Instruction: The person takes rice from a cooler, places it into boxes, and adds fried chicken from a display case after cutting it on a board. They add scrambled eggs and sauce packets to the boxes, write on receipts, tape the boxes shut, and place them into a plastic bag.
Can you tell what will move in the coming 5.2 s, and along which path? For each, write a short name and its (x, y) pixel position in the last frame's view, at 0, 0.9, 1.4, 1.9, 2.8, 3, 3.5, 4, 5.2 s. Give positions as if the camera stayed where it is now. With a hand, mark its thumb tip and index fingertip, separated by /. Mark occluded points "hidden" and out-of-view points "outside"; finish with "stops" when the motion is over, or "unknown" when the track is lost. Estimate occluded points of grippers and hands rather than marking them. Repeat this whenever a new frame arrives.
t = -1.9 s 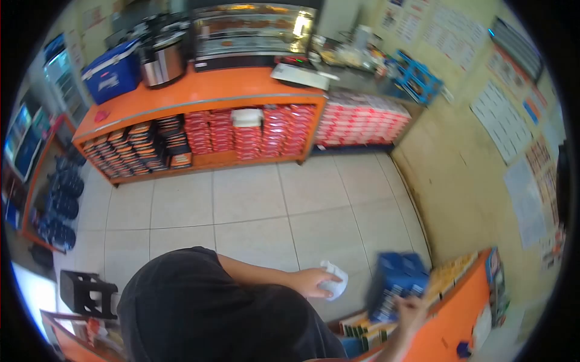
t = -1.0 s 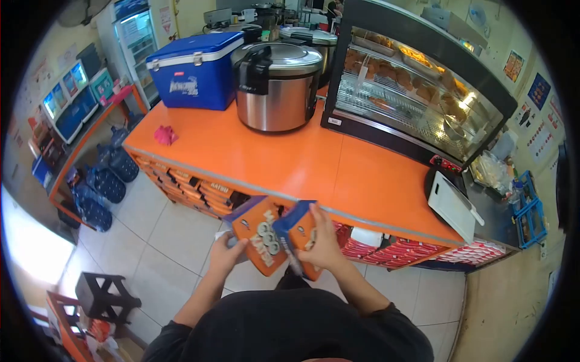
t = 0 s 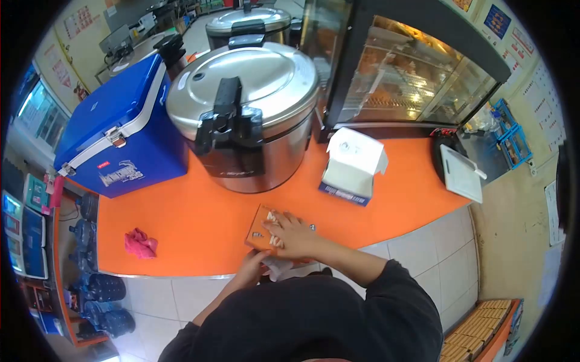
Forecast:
white paper receipts: (278, 267) (172, 254) (73, 127) (67, 105) (62, 66) (61, 73) (62, 158) hidden (39, 221)
blue and orange takeaway box: (275, 232) (308, 205) stops
blue and orange takeaway box: (353, 167) (338, 175) (316, 170) stops
blue cooler lid: (109, 110) (109, 110) (109, 121) (105, 101) (102, 69) (104, 70) (102, 122) (104, 116) (104, 116)
paper-wrapped rice ball: hidden hidden hidden hidden hidden (117, 125) (90, 218) (59, 277) (36, 228)
paper-wrapped rice ball: hidden hidden hidden hidden hidden hidden (114, 224) (61, 281) (34, 228)
glass fridge door: (41, 118) (41, 118) (41, 118) (41, 118) (41, 118) (41, 118) (41, 118) (41, 118) (56, 127)
left hand: (267, 251)/(268, 246) (168, 256)/(166, 248) (91, 139)/(79, 123) unknown
right hand: (279, 251)/(268, 220) (319, 184)/(318, 170) (130, 201)/(122, 196) unknown

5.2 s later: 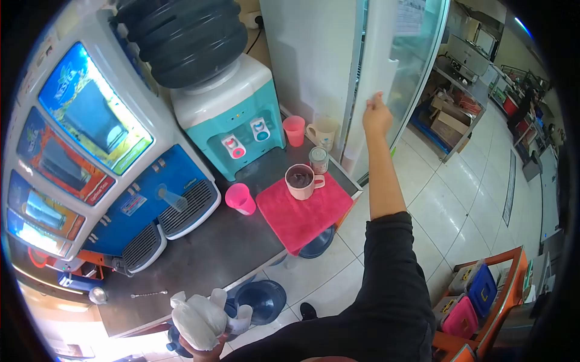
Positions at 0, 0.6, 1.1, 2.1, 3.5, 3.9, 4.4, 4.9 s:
white paper receipts: (236, 317) outside hidden hidden hidden hidden hidden hidden
paper-wrapped rice ball: (199, 317) (202, 355) outside hidden hidden hidden hidden hidden
paper-wrapped rice ball: (201, 337) outside outside hidden hidden hidden hidden hidden
glass fridge door: (399, 77) (390, 91) (390, 91) hidden hidden hidden hidden hidden
left hand: (191, 333)/(187, 306) outside/(190, 352) outside unknown
right hand: (368, 102)/(380, 93) (341, 229)/(347, 221) outside unknown

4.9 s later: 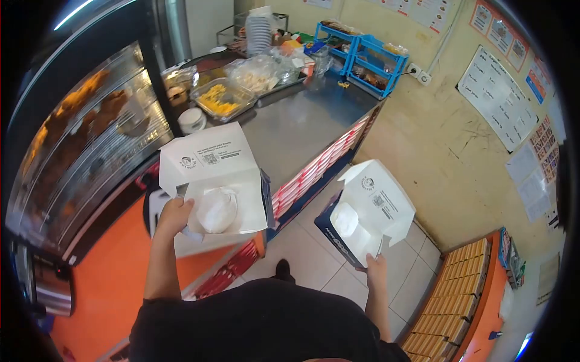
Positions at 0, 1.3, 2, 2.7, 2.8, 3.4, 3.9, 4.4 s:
white paper receipts: hidden (284, 148) (290, 143) (293, 140) stops
blue and orange takeaway box: (216, 188) (282, 101) (286, 104) stops
blue and orange takeaway box: (365, 215) (316, 89) stops
paper-wrapped rice ball: (345, 219) (315, 101) stops
paper-wrapped rice ball: (217, 209) (287, 117) stops
left hand: (190, 202)/(186, 209) (292, 154)/(279, 144) (288, 148)/(272, 145) unknown
right hand: (368, 255)/(367, 250) (299, 122)/(292, 118) (335, 70)/(335, 71) (308, 63)/(305, 58) (308, 57)/(306, 54) (318, 67)/(314, 62) (401, 231)/(399, 237) (412, 245)/(408, 250)

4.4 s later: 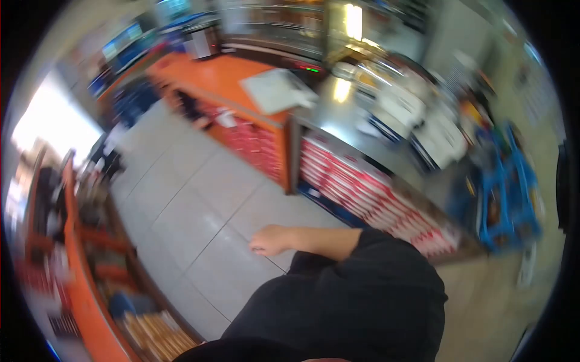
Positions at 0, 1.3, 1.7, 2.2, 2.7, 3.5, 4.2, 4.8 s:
clear plastic glove: hidden hidden hidden (489, 127) (490, 129) (491, 150) (320, 95) (233, 99)
left hand: (216, 361)/(217, 356) (450, 146)/(447, 151) (449, 149)/(450, 150) (449, 147)/(452, 149) (487, 138)/(492, 132) (486, 141)/(480, 142) (331, 117)/(328, 115) (234, 108)/(229, 110)
right hand: (260, 252)/(256, 249) (488, 127)/(487, 128) (489, 131)/(489, 130) (491, 133)/(493, 132) (496, 128)/(496, 129) (497, 142)/(498, 144) (323, 63)/(328, 55) (236, 85)/(232, 75)

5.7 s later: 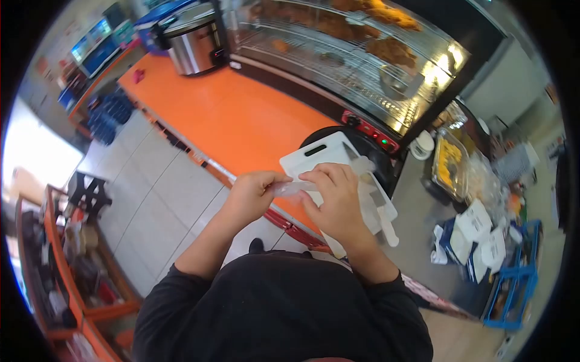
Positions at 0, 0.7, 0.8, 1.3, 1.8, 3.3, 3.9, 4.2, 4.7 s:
clear plastic glove: (294, 189) (259, 196) (256, 190) (237, 169) (231, 198) (297, 178) (396, 139) (409, 103) (407, 24)
sliding glass display door: (399, 68) (399, 68) (399, 68) (399, 68) (399, 68) (399, 68) (399, 68) (369, 57) (314, 33)
left hand: (283, 186)/(285, 179) (244, 188)/(241, 187) (242, 186)/(239, 185) (233, 172)/(227, 176) (228, 186)/(221, 186) (271, 246)/(270, 240) (362, 223)/(363, 218) (295, 191)/(295, 187) (257, 140)/(257, 139)
right hand: (303, 196)/(306, 175) (276, 194)/(274, 188) (271, 190)/(269, 185) (239, 185)/(241, 181) (237, 190)/(244, 191) (318, 198)/(319, 142) (399, 113)/(400, 99) (407, 81)/(413, 80) (382, 17)/(396, 5)

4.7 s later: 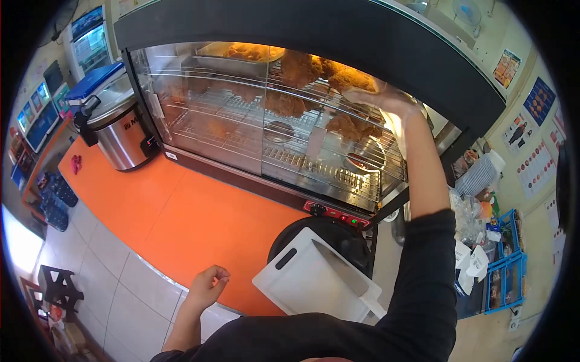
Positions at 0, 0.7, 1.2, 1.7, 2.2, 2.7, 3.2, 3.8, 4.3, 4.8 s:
clear plastic glove: (385, 98) (422, 164) (358, 294) (369, 308) (338, 310) (355, 309) (349, 303) (331, 318) (329, 323) (365, 307)
fried chicken cutlet: (353, 81) (399, 144) (320, 285) stops
white-handled kitchen knife: (349, 279) (349, 279) (349, 279) (341, 267) (316, 277) (330, 271) (330, 271) (311, 285) (304, 287) (348, 268)
left hand: (226, 279)/(226, 276) (217, 287)/(218, 284) (254, 301)/(255, 297) (284, 274)/(286, 269) (336, 260)/(343, 244) (351, 250)/(358, 234) (351, 251)/(357, 234) (334, 262)/(339, 242) (328, 267)/(332, 248) (368, 239)/(374, 221)
right hand: (354, 93)/(368, 67) (386, 160)/(399, 128) (335, 293)/(352, 272) (356, 294)/(357, 286) (328, 296)/(331, 297) (343, 295)/(347, 291) (339, 290)/(342, 288) (321, 303)/(324, 304) (316, 310)/(320, 310) (354, 290)/(357, 289)

